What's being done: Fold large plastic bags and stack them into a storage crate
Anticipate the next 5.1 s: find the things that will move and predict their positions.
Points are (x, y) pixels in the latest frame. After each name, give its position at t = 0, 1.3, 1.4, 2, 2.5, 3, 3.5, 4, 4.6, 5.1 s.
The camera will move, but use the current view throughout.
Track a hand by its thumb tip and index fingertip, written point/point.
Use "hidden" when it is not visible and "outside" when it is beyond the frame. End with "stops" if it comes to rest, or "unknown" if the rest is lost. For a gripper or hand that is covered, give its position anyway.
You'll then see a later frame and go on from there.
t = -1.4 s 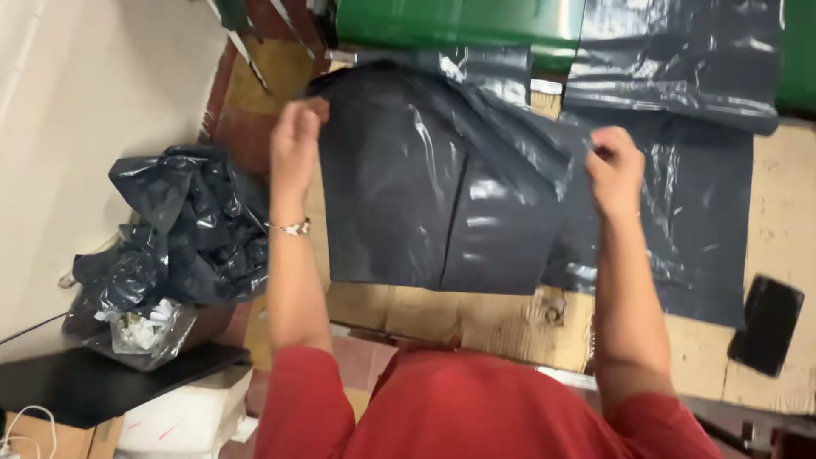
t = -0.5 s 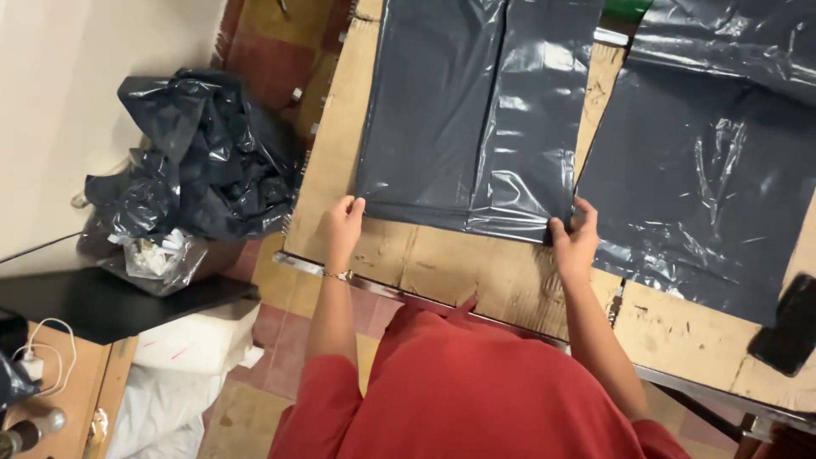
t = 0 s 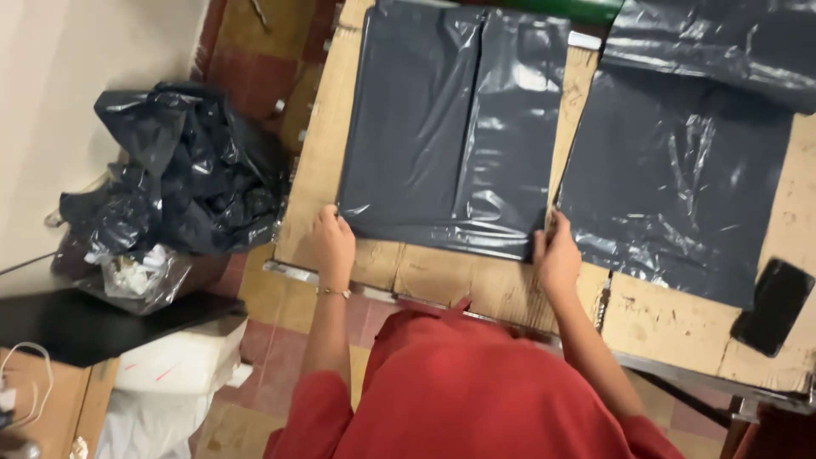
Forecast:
dark gray plastic bag: (453, 131) (444, 136) (442, 136) (452, 191) (452, 193) (474, 221) (412, 222) (406, 213) stops
dark gray plastic bag: (689, 147) (689, 147) (689, 147) (689, 147) (689, 147) (689, 147) (646, 179) (634, 159) (647, 138) (689, 132)
left hand: (340, 220)/(335, 211) (461, 146)/(446, 108) (462, 142)/(448, 110) (359, 120)/(348, 113) (374, 237)/(370, 235) (408, 171)/(428, 191) (466, 184)/(457, 159) (648, 248)/(662, 234) (654, 285)/(661, 238) (596, 232)/(616, 211)
right hand: (539, 234)/(553, 213) (525, 63)/(562, 22) (525, 65)/(559, 24) (514, 230)/(510, 226) (441, 268)/(440, 222) (490, 270)/(485, 271) (727, 232)/(747, 227) (711, 218)/(776, 223) (719, 227)/(734, 224) outside

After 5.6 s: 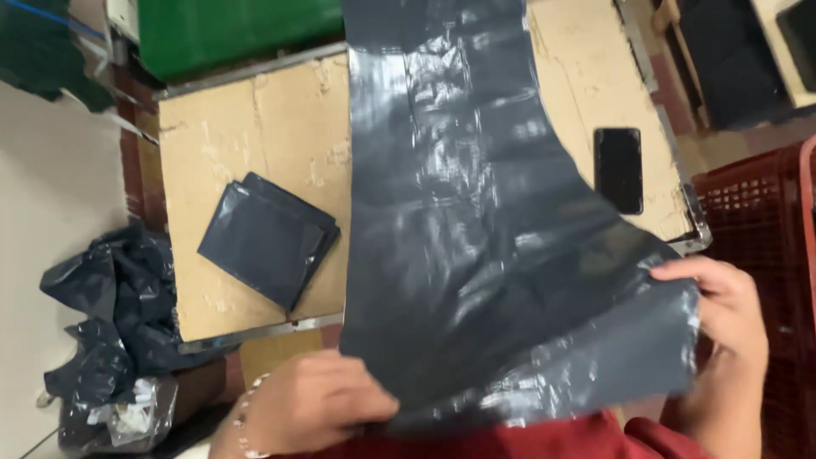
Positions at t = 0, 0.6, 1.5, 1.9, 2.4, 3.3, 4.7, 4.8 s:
dark gray plastic bag: (268, 240) (268, 240) (268, 240) (268, 240) (268, 240) (268, 240) (289, 232) (291, 236)
dark gray plastic bag: (472, 242) (438, 131) (448, 120) (452, 181) (455, 180) (485, 211) (425, 240) (416, 249)
left hand: (374, 411)/(391, 409) (360, 130)/(345, 141) (442, 134)/(446, 112) (362, 175)/(370, 166) (367, 222)/(375, 207) (490, 281)/(476, 271) (217, 225)/(198, 213) (222, 226)/(219, 224)
right hand: (667, 295)/(659, 273) (504, 78)/(512, 77) (499, 29)/(501, 24) (543, 174)/(536, 158) (549, 182)/(540, 164) (478, 291)/(467, 272) (458, 230)/(462, 220) (454, 242)/(459, 242)

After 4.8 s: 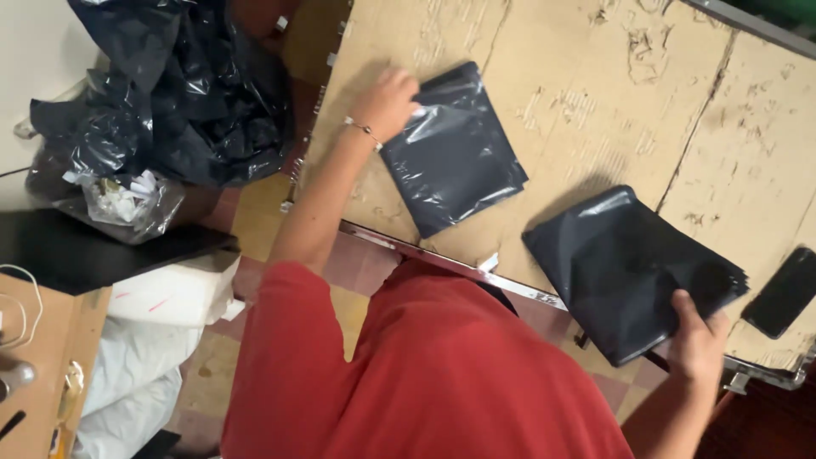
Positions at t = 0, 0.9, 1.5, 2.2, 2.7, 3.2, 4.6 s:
dark gray plastic bag: (631, 272) (463, 145) (471, 169) outside outside outside hidden
left hand: (419, 104)/(412, 97) (406, 99)/(404, 68) (472, 129)/(473, 101) outside outside (755, 404)/(745, 403) outside
right hand: (680, 292)/(674, 290) (491, 199)/(539, 180) (480, 206)/(529, 166) outside outside outside (794, 7)/(768, 22)

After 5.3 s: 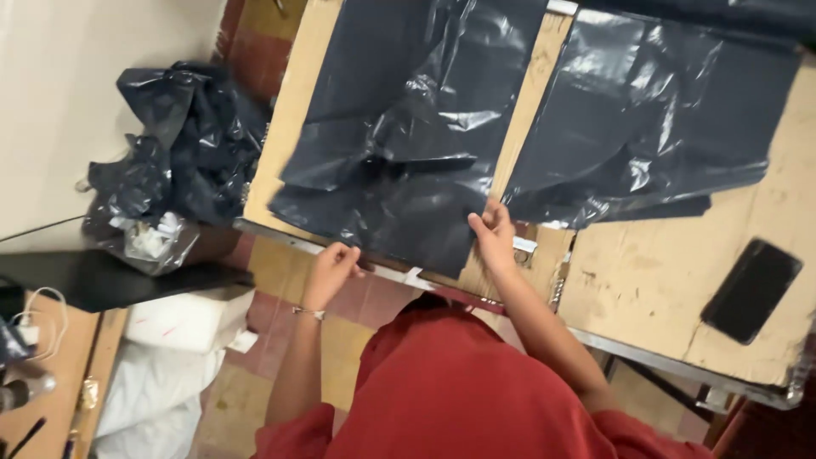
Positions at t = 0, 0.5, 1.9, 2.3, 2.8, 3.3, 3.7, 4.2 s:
dark gray plastic bag: (408, 134) (402, 153) (377, 146) (386, 148) (354, 128) (430, 95) (438, 80) (419, 101)
left hand: (359, 249)/(357, 259) (401, 147)/(391, 144) (297, 214)/(298, 213) (303, 225)/(300, 211) (97, 171)/(156, 176) (350, 52)/(342, 67) (384, 58)/(360, 22) (351, 54)/(400, 67)
right hand: (472, 214)/(484, 202) (464, 234)/(462, 222) (449, 214)/(472, 180) (463, 215)/(468, 194) (534, 255)/(541, 266) (524, 42)/(539, 37) (516, 28)/(560, 11) (512, 72)/(517, 61)

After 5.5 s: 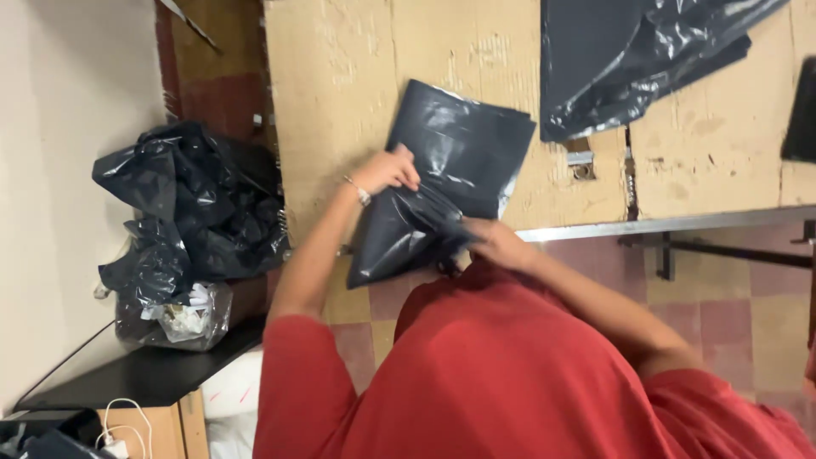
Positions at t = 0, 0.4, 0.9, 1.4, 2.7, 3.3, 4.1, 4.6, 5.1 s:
dark gray plastic bag: (440, 172) (461, 154) (409, 146) (397, 153) stops
dark gray plastic bag: (637, 57) (637, 57) (622, 33) (642, 10) (589, 57) (598, 47) (619, 52) (602, 108) (619, 97)
left hand: (405, 158)/(414, 171) (392, 154)/(387, 158) (376, 123)/(352, 115) (579, 124)/(596, 90) outside/(511, 8) (679, 50)/(673, 15) outside (527, 59)/(500, 37) (583, 167)/(574, 174)
right hand: (464, 248)/(453, 229) (503, 171)/(501, 189) outside outside outside outside outside (764, 107)/(751, 109) (608, 191)/(609, 134)

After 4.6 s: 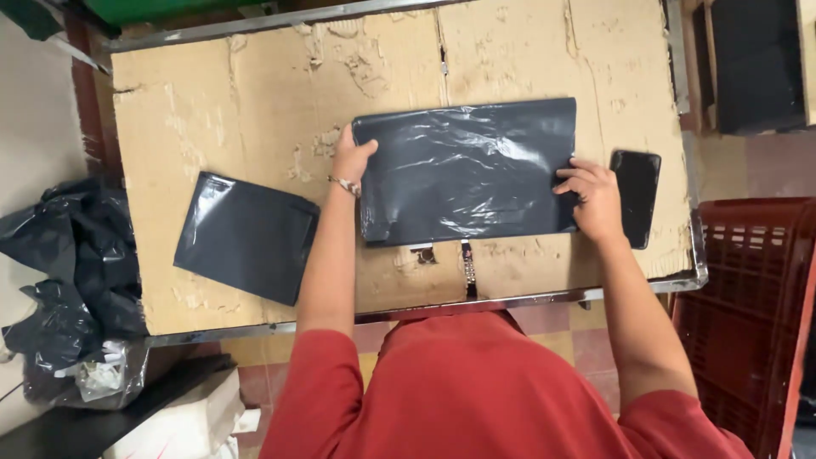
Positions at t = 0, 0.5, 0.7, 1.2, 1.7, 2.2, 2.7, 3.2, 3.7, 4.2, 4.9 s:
dark gray plastic bag: (468, 171) (466, 172) (477, 197) (511, 188) (501, 223) (236, 231) (233, 259) (542, 386) outside outside outside
left hand: (378, 136)/(355, 113) (414, 247)/(409, 252) (474, 275)/(454, 266) (465, 168)/(445, 164) (423, 267)/(408, 254) (193, 209)/(176, 217) (234, 227)/(217, 204) (535, 338)/(551, 296) outside outside outside
right hand: (571, 190)/(557, 193) (445, 265)/(436, 216) (462, 284)/(447, 261) (546, 234)/(526, 233) (505, 210)/(514, 212) (298, 226)/(306, 216) (280, 250)/(301, 188) (544, 360)/(548, 351) outside outside outside

